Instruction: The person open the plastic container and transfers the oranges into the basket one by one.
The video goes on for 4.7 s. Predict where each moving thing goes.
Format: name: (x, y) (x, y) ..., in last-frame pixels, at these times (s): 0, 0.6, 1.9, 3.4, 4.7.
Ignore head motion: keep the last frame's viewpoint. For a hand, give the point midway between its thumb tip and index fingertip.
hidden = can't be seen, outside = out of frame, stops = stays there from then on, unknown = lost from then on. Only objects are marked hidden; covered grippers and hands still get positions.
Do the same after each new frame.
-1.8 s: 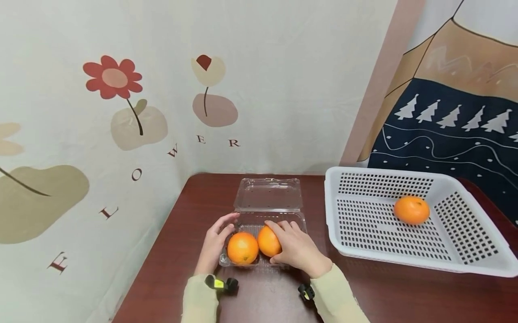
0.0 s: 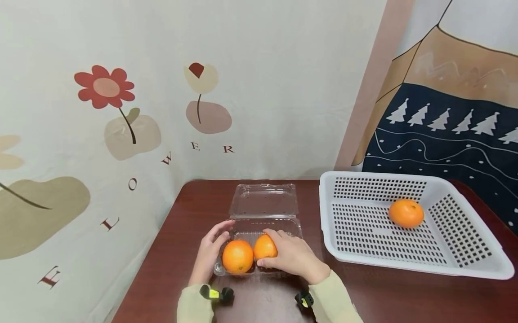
orange: (265, 249) (265, 248) (268, 246) (272, 237) (278, 231)
right hand: (254, 248) (252, 244) (255, 244) (259, 234) (266, 225)

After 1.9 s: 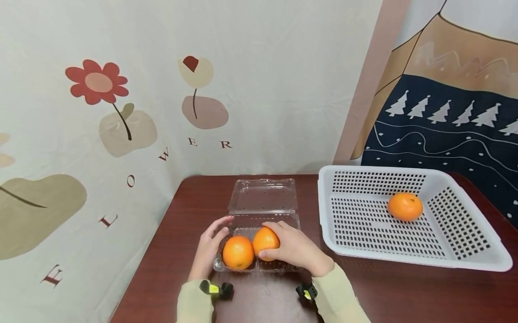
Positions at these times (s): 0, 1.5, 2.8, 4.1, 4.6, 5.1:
orange: (266, 242) (270, 233) (276, 227) (286, 220) (293, 216) (296, 216)
right hand: (253, 240) (257, 230) (264, 221) (275, 214) (282, 211) (286, 211)

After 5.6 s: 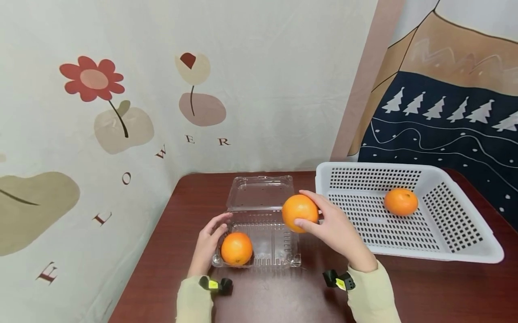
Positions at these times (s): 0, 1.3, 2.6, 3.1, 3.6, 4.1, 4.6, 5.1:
orange: (299, 213) (319, 211) (323, 196) (328, 195) (336, 190) (341, 186) stops
right hand: (290, 208) (311, 205) (313, 191) (317, 188) (326, 181) (331, 179) stops

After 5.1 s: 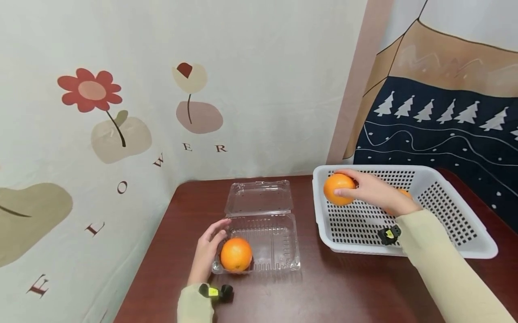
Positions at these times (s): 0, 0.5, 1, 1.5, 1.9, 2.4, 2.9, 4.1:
orange: (339, 189) (341, 188) (346, 188) (352, 189) (355, 189) (356, 195) (357, 197) (358, 202)
right hand: (328, 183) (329, 182) (334, 182) (340, 182) (343, 184) (344, 189) (345, 192) (346, 195)

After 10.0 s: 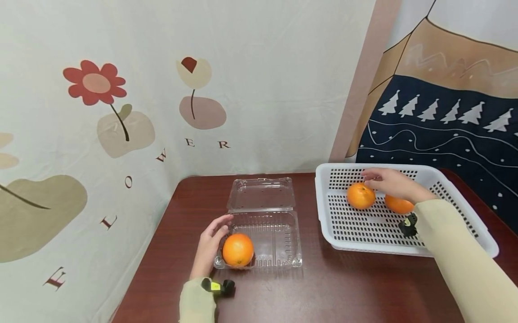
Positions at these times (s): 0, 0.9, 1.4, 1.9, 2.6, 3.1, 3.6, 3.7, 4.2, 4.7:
right hand: (357, 179) (334, 178) (321, 186) (310, 194) (292, 200) (284, 208) (280, 213) (280, 212) (278, 210) (275, 211)

